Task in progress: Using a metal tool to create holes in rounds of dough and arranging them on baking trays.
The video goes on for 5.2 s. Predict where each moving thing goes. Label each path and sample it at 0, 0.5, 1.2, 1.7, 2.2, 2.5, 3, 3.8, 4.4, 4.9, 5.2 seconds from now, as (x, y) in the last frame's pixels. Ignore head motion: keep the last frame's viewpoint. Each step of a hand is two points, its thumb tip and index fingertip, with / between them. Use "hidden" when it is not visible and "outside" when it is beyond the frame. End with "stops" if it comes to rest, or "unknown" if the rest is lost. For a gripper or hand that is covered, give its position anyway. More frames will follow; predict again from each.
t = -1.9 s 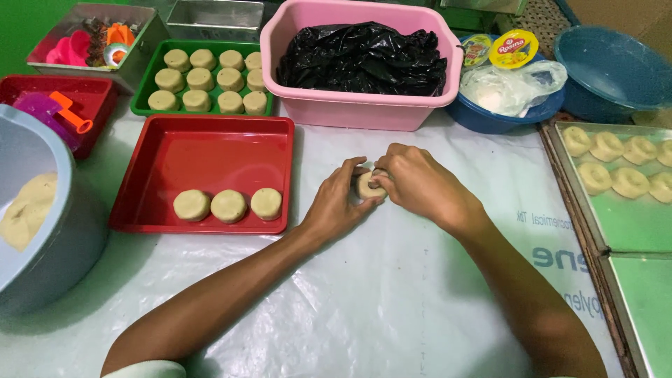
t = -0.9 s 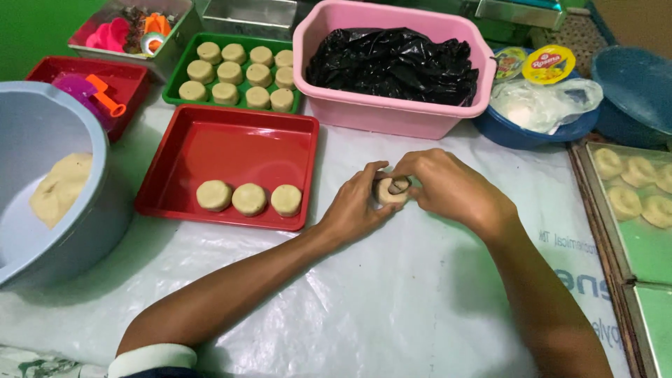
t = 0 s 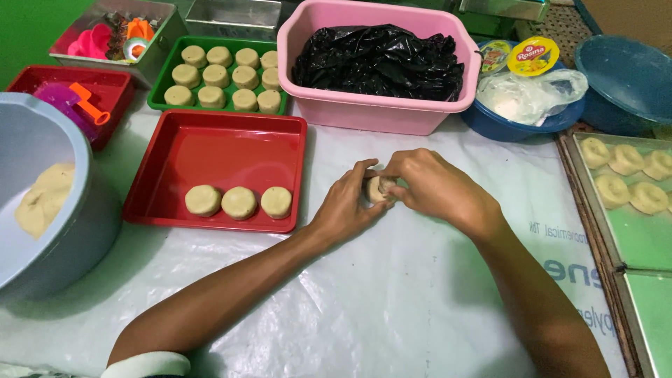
metal cone nozzle: (386, 183) (387, 184) (388, 181) (399, 217) (409, 208) (408, 208) (408, 207) (407, 217) stops
round of dough: (380, 190) (382, 189) (383, 189) (383, 189) (384, 191) (386, 193) (387, 191) (385, 193) (386, 194) (390, 193) (403, 177)
left hand: (386, 208)/(377, 162) (385, 207)/(377, 162) (388, 208)/(380, 175) (386, 210)/(378, 193) (388, 207)/(379, 197) (387, 208)/(380, 197) (386, 208)/(379, 194) (386, 209)/(380, 194) (374, 189)/(374, 186) (381, 192)/(371, 169) (390, 179)/(373, 155)
right hand: (391, 196)/(391, 187) (400, 193)/(394, 183) (391, 187)/(400, 180) (410, 215)/(407, 208) (417, 194)/(410, 198) (416, 193)/(412, 197) (416, 193)/(412, 196) (410, 206)/(402, 202) (409, 191)/(401, 181) (401, 194)/(400, 175) (410, 181)/(405, 165)

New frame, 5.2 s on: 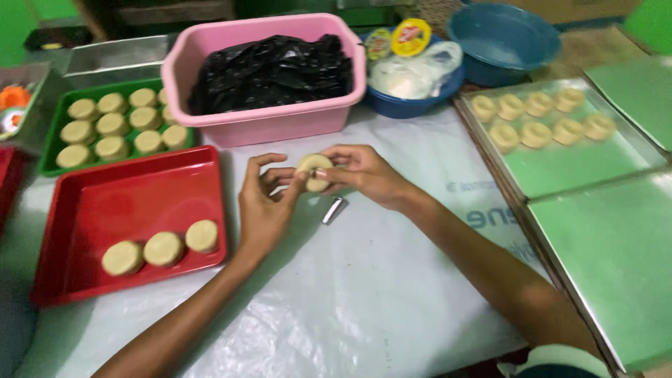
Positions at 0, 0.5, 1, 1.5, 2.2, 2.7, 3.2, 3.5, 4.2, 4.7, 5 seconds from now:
round of dough: (314, 172) (481, 137) (534, 163) (533, 169) (523, 172) stops
left hand: (302, 176)/(280, 158) (399, 189)/(386, 163) (395, 206)/(386, 181) (393, 209)/(385, 185) (366, 215)/(359, 193) (326, 246)/(323, 238) (310, 236)/(307, 228) (303, 240)/(302, 243) (301, 243)/(302, 233) (306, 240)/(309, 225) (306, 235)/(308, 226)
right hand: (320, 174)/(313, 160) (484, 132)/(487, 121) (536, 158)/(545, 152) (541, 161)/(540, 159) (564, 144)/(559, 140) (367, 207)/(362, 203) (208, 204)/(199, 199) (140, 257)/(129, 238) (117, 268)/(119, 248) (125, 280)/(115, 261) (117, 259)/(106, 234)

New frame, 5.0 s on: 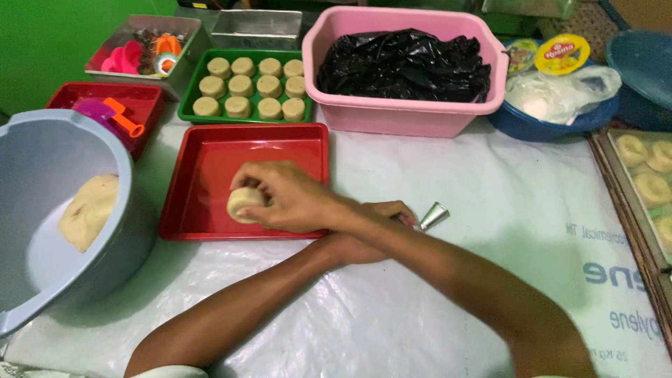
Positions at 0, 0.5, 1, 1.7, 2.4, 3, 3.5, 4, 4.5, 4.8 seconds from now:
metal cone nozzle: (434, 216) (434, 216) (434, 216) (432, 204) (414, 174) (408, 181) (406, 181) (404, 182) stops
round of dough: (246, 205) (406, 177) (401, 187) stops
left hand: (401, 236)/(405, 227) (394, 204)/(372, 165) (407, 208)/(395, 161) (405, 209)/(400, 169) stops
right hand: (244, 216)/(239, 191) (413, 177)/(405, 158) (442, 213)/(431, 195) (454, 216)/(441, 198) (428, 183)/(411, 168) (424, 185)/(403, 177) (426, 187)/(396, 190) (412, 188)/(406, 189) (407, 187)/(397, 171) (404, 189)/(398, 178)

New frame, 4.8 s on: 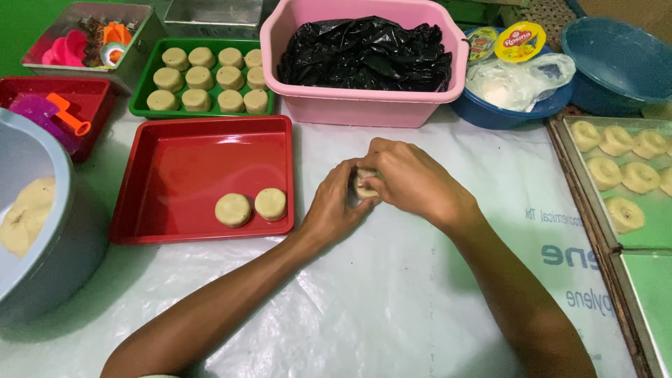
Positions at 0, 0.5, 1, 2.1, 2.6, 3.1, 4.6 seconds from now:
right hand: (370, 185)/(365, 175) (367, 180)/(377, 165) (374, 186)/(372, 181) (373, 188)/(374, 174) (375, 190)/(375, 179) (384, 186)/(375, 177) (382, 193)/(376, 181)

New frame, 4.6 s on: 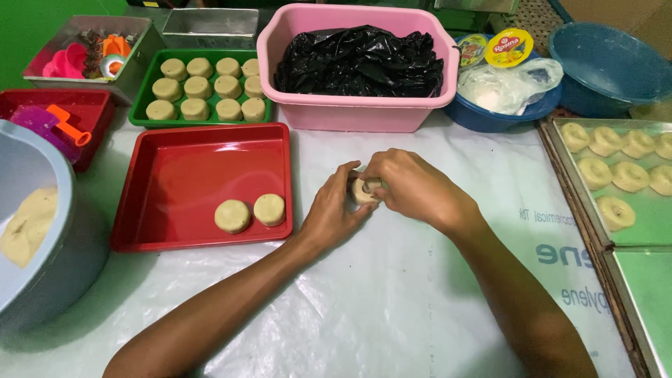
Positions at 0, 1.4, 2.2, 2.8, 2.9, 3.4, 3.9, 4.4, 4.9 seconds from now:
metal cone nozzle: (371, 185) (375, 183) (371, 247) stops
left hand: (369, 209)/(359, 166) (372, 209)/(364, 178) (369, 217)/(370, 196) (366, 216)/(367, 194) (369, 215)/(369, 193) (370, 213)/(365, 197) (374, 214)/(366, 192) (357, 200)/(358, 173) (371, 196)/(353, 158)
right hand: (377, 196)/(372, 185) (372, 193)/(384, 178) (377, 246)/(381, 237) (389, 247)/(384, 236) (389, 247)/(384, 236) (388, 227)/(388, 215) (385, 196)/(379, 186) (374, 197)/(369, 181) (376, 190)/(370, 167)

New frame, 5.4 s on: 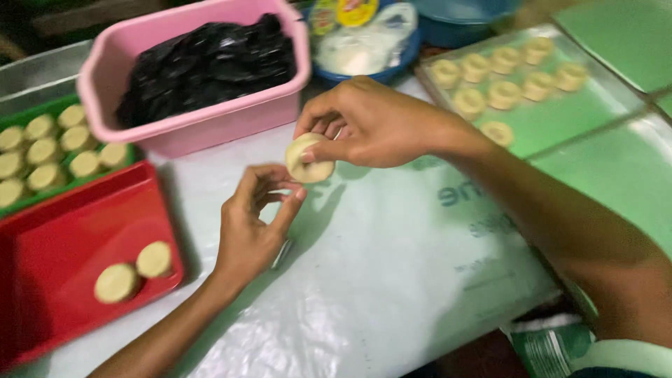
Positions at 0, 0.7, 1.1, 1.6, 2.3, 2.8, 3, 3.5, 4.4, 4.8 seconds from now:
round of dough: (310, 158) (546, 112) (536, 115) (528, 122) (528, 123) (525, 127) hidden hidden hidden hidden
left hand: (303, 195)/(286, 174) (432, 238)/(430, 230) (425, 242)/(421, 231) (411, 246)/(408, 235) (392, 254)/(393, 244) (305, 268)/(308, 257) (286, 274)/(291, 266) (261, 280)/(268, 276) (250, 278)/(267, 260) (262, 271)/(266, 271)
right hand: (307, 157)/(303, 145) (555, 101)/(547, 99) (543, 108)/(546, 107) (532, 121)/(535, 105) (542, 122)/(530, 110) (534, 87)/(521, 70) (439, 125)/(432, 119) (200, 232)/(194, 224) (138, 288)/(108, 278) (128, 291)/(113, 279)

